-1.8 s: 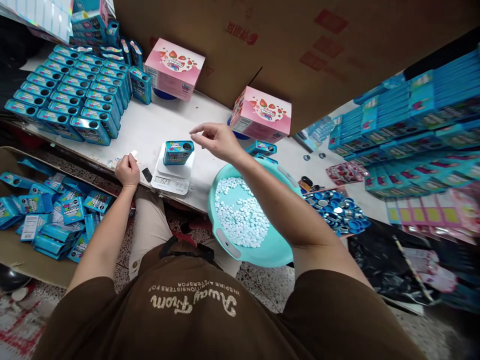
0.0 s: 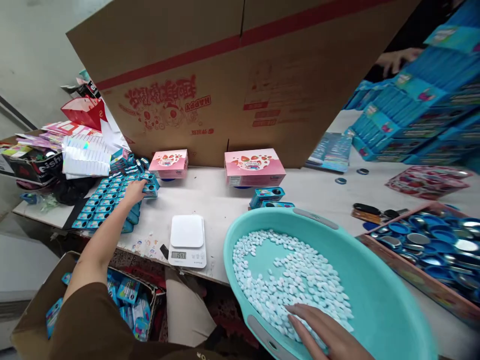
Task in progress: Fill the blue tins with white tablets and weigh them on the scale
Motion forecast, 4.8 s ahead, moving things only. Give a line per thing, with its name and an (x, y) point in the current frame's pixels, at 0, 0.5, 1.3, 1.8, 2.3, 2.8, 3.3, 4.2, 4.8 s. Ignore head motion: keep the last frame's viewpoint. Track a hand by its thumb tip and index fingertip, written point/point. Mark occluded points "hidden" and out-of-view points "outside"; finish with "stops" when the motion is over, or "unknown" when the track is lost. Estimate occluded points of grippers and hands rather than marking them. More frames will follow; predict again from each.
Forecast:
blue tin: (267, 197) (267, 197) (267, 197) (272, 188) (199, 206) (182, 220) (184, 222) (184, 222) (189, 216)
left hand: (145, 194)/(147, 185) (150, 189)/(148, 173) (195, 189)/(193, 175) (265, 196)/(276, 183) (198, 212)/(197, 197) (183, 227)/(178, 213) (158, 247)/(156, 246) (159, 256)/(158, 257) (193, 225)/(185, 217)

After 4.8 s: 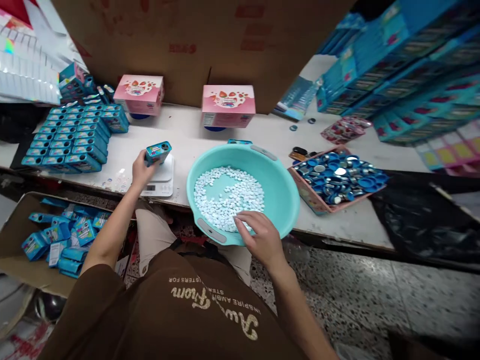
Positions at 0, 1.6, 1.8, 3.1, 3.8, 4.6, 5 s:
blue tin: (157, 153) (209, 157) (210, 175) (155, 153) (153, 161) stops
left hand: (160, 160)/(153, 154) (210, 172)/(208, 159) (217, 184)/(207, 173) (161, 161)/(148, 146) (138, 185)/(127, 175) (117, 167)/(121, 168) (119, 168)/(123, 171)
right hand: (236, 220)/(232, 220) (252, 220)/(248, 215) (253, 224)/(246, 223) (256, 222)/(249, 223) (241, 225)/(237, 224) (202, 197)/(200, 195) (203, 199)/(202, 199)

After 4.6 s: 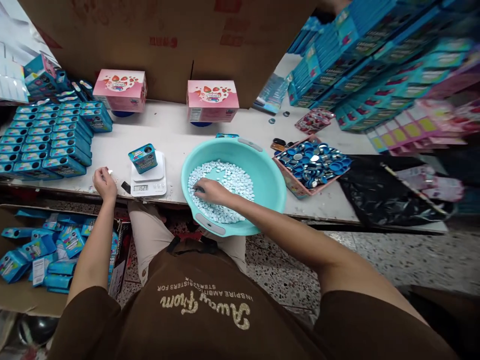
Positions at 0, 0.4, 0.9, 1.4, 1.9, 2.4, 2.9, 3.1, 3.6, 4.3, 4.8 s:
blue tin: (143, 158) (143, 158) (143, 158) (143, 158) (143, 158) (143, 158) (144, 162) (111, 149) (97, 124) stops
left hand: (104, 170)/(108, 170) (106, 171)/(111, 174) (107, 174)/(112, 177) (108, 176)/(113, 179) (106, 175)/(113, 178) (94, 171)/(106, 173) (141, 167)/(140, 152) (106, 151)/(111, 140) (97, 130)/(86, 116) (74, 273)/(64, 274) (103, 250)/(93, 254)
right hand: (195, 194)/(194, 191) (197, 195)/(196, 195) (158, 150)/(159, 150) (143, 150)/(143, 152) (173, 148)/(177, 162) (249, 202)/(249, 217) (231, 214)/(233, 225) (228, 214)/(231, 223) (228, 209)/(230, 220) (224, 185)/(222, 180) (197, 200)/(196, 198)

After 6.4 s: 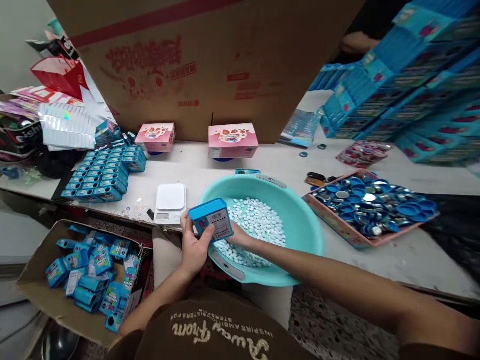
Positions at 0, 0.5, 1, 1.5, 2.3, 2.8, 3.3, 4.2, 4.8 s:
blue tin: (211, 221) (232, 221) (233, 212) (232, 216) (248, 221) (248, 218) stops
handful of white tablets: hidden (270, 223) (282, 215) (285, 202) (278, 201) (272, 202) (275, 201) (263, 205) (260, 209)
left hand: (211, 225)/(202, 213) (239, 231)/(223, 212) (238, 221)/(219, 207) (242, 230)/(227, 210) (247, 228)/(248, 212) (251, 229)/(249, 213) (249, 228)/(247, 210) (251, 230)/(246, 214) (252, 230)/(247, 212)
right hand: (211, 230)/(215, 231) (262, 202)/(266, 211) (280, 195)/(282, 203) (284, 183)/(286, 191) (289, 172)/(278, 187) (277, 181)/(270, 189) (279, 176)/(271, 191) (272, 174)/(265, 189) (262, 175)/(260, 194)

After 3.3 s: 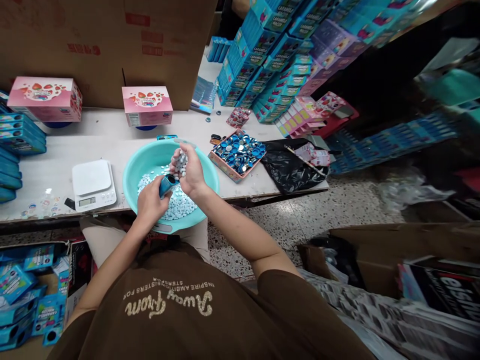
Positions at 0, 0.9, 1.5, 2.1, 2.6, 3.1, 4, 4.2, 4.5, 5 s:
blue tin: (167, 185) (167, 186) (165, 185) (143, 179) (147, 180) (151, 181) (163, 190) stops
handful of white tablets: (180, 163) (173, 169) (169, 173) hidden hidden hidden hidden hidden hidden hidden
handful of white tablets: hidden hidden hidden hidden hidden (187, 177) (171, 175) (169, 175) stops
left hand: (170, 192)/(167, 177) (171, 194)/(167, 181) (172, 193)/(166, 179) (157, 192)/(146, 174) unknown
right hand: (179, 140)/(177, 155) (174, 139)/(172, 154) (165, 140)/(167, 159) (170, 185)/(176, 180) (146, 198)/(152, 200) (175, 159)/(181, 169) (168, 146)/(173, 164) (166, 145)/(170, 164) (165, 146)/(167, 166) (164, 146)/(160, 165)

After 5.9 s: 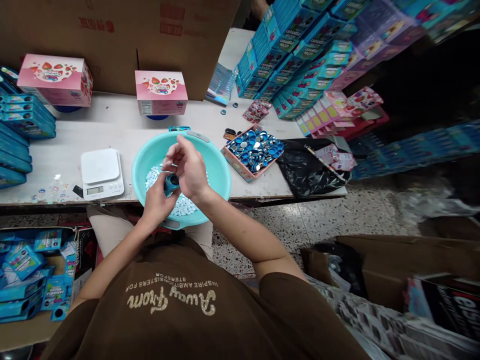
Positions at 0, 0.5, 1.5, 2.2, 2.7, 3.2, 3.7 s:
blue tin: (171, 183) (118, 131) (137, 142) stops
blue tin: hidden hidden hidden hidden (43, 247) (133, 188) (185, 182)
handful of white tablets: hidden hidden hidden hidden (169, 189) (192, 160) (198, 159)
left hand: (180, 189)/(174, 175) (127, 138)/(114, 127) (51, 278)/(42, 277) (68, 251)/(67, 242) (50, 257)/(41, 244) (136, 196)/(125, 181) (190, 187)/(187, 181)
right hand: (180, 128)/(170, 154) (188, 185)/(189, 185) (173, 219)/(158, 203) (163, 210)/(163, 207) (158, 180)/(162, 186) (189, 141)/(188, 151) (197, 141)/(195, 148)

